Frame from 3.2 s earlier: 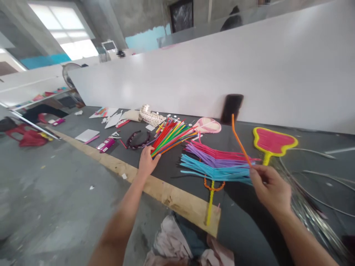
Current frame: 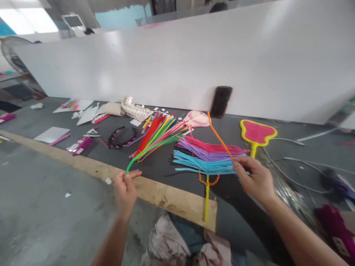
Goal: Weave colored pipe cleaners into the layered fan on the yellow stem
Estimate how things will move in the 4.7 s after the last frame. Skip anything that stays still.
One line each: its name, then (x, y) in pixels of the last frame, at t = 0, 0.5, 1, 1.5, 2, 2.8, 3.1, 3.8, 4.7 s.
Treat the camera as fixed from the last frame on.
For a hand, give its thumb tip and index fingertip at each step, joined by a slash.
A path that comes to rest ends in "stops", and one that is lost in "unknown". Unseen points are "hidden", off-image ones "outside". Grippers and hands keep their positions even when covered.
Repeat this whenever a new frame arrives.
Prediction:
orange pipe cleaner: (224, 146) (182, 145) (221, 157) (255, 171) (255, 175) (253, 175) (230, 170) (214, 155) (170, 137)
green pipe cleaner: hidden (145, 143) (151, 138) hidden hidden hidden hidden hidden hidden
bundle of multicolored pipe cleaners: (158, 134) (158, 134) (158, 134) (160, 133) (173, 134) (172, 136) (173, 134) (170, 135) (168, 133)
right hand: (233, 163)/(232, 163) (187, 154)/(188, 154) (223, 164)/(223, 163) (258, 181)/(258, 178) (258, 184)/(256, 182) (253, 184)/(253, 181) (232, 181)/(231, 178) (221, 174)/(219, 172) (162, 162)/(158, 153)

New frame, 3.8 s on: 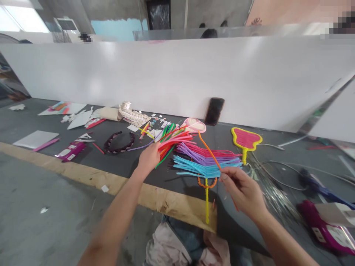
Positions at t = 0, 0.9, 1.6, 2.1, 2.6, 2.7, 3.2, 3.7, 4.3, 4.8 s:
orange pipe cleaner: (214, 158) (172, 142) hidden hidden hidden hidden hidden hidden hidden hidden
bundle of multicolored pipe cleaners: (170, 140) (168, 138) (166, 140) (168, 140) (171, 141) (172, 141) (171, 141) (170, 139) (172, 139) (182, 139)
pink pipe cleaner: hidden hidden hidden hidden hidden hidden hidden hidden (210, 128) (251, 182)
left hand: (158, 152)/(163, 147) (159, 146)/(159, 144) (159, 147)/(159, 145) (162, 147)/(162, 148) (166, 152)/(165, 152) (166, 152)/(166, 153) (166, 154)/(165, 153) (163, 153)/(163, 152) (170, 162)/(169, 151) (178, 153)/(176, 152)
right hand: (221, 175)/(219, 174) (164, 166)/(159, 158) (180, 140)/(174, 139) (167, 137)/(167, 141) (175, 144)/(176, 148) (176, 144)/(178, 149) (180, 132)/(176, 133) (175, 139)/(173, 141) (220, 136)/(214, 133) (266, 182)/(258, 182)

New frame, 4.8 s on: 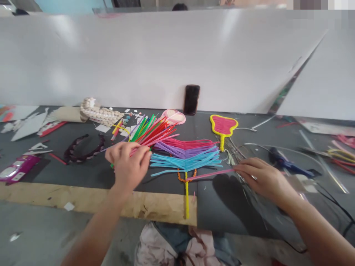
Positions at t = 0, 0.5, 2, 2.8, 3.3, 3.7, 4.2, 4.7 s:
pink pipe cleaner: (227, 171) (239, 166) (227, 179) (216, 167) (224, 173) (210, 171) (192, 170) (193, 172)
left hand: (150, 154)/(150, 153) (178, 171)/(177, 174) (181, 169)/(180, 171) (181, 167)/(181, 171) (178, 168)/(179, 170) (173, 165)/(174, 167) (152, 163)/(152, 162) (185, 197)/(183, 180)
right hand: (240, 170)/(233, 170) (244, 166)/(237, 167) (193, 185)/(186, 186) (206, 169)/(202, 171) (192, 189)/(186, 186) (186, 193)/(184, 193) (186, 191)/(183, 192) (188, 197)/(187, 198)

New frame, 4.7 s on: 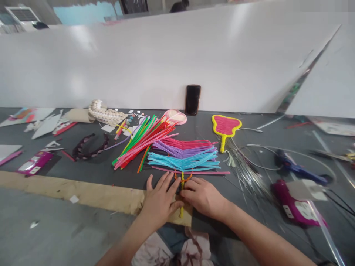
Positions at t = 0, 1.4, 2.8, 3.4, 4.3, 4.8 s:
pink pipe cleaner: (190, 173) (194, 169) (186, 168) (184, 166) (187, 168) (183, 166)
left hand: (180, 197)/(179, 180) (169, 165)/(172, 167) (175, 160)/(177, 160) (174, 167)/(176, 167) (178, 166)/(181, 168) (180, 166)/(181, 168)
right hand: (183, 197)/(183, 198) (216, 170)/(216, 171) (199, 165)/(196, 166) (195, 170)/(192, 170) (192, 169)/(190, 169) (187, 167)/(187, 170)

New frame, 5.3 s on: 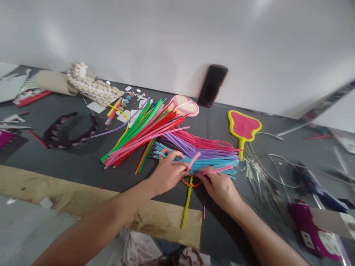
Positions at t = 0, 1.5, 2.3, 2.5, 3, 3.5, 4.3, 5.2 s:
pink pipe cleaner: (195, 172) (196, 170) (195, 170) (195, 170) (195, 170) (196, 167) (196, 165) (196, 164)
left hand: (190, 170)/(187, 172) (188, 170)/(187, 171) (187, 168)/(188, 169) (187, 168)/(187, 170) (189, 169)/(189, 171) (190, 169)/(191, 170) (192, 166)/(193, 167) (193, 164)/(191, 171)
right hand: (200, 174)/(197, 176) (200, 171)/(197, 174) (200, 170)/(197, 172) (199, 169)/(198, 172) (200, 169)/(197, 171) (200, 169)/(198, 172) (198, 167)/(195, 171) (201, 164)/(197, 165)

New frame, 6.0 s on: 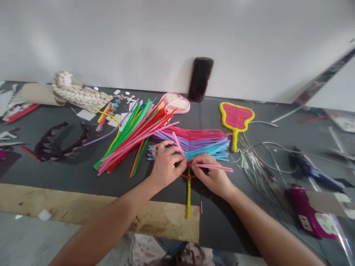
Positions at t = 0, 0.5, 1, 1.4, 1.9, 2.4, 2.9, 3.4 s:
pink pipe cleaner: (191, 164) (190, 165) (192, 165) (196, 166) (199, 164) (200, 165) (200, 162) (193, 164)
left hand: (184, 159)/(184, 164) (183, 158)/(182, 164) (178, 157)/(177, 159) (190, 168)/(195, 164) (185, 161)/(185, 165) (188, 165)/(189, 167) (186, 165)/(189, 166) (189, 165)/(189, 167)
right hand: (194, 165)/(193, 167) (194, 166)/(193, 165) (194, 166)/(192, 161) (195, 166)/(192, 158) (196, 163)/(193, 165) (198, 165)/(194, 164) (234, 162)/(242, 154) (201, 165)/(192, 167)

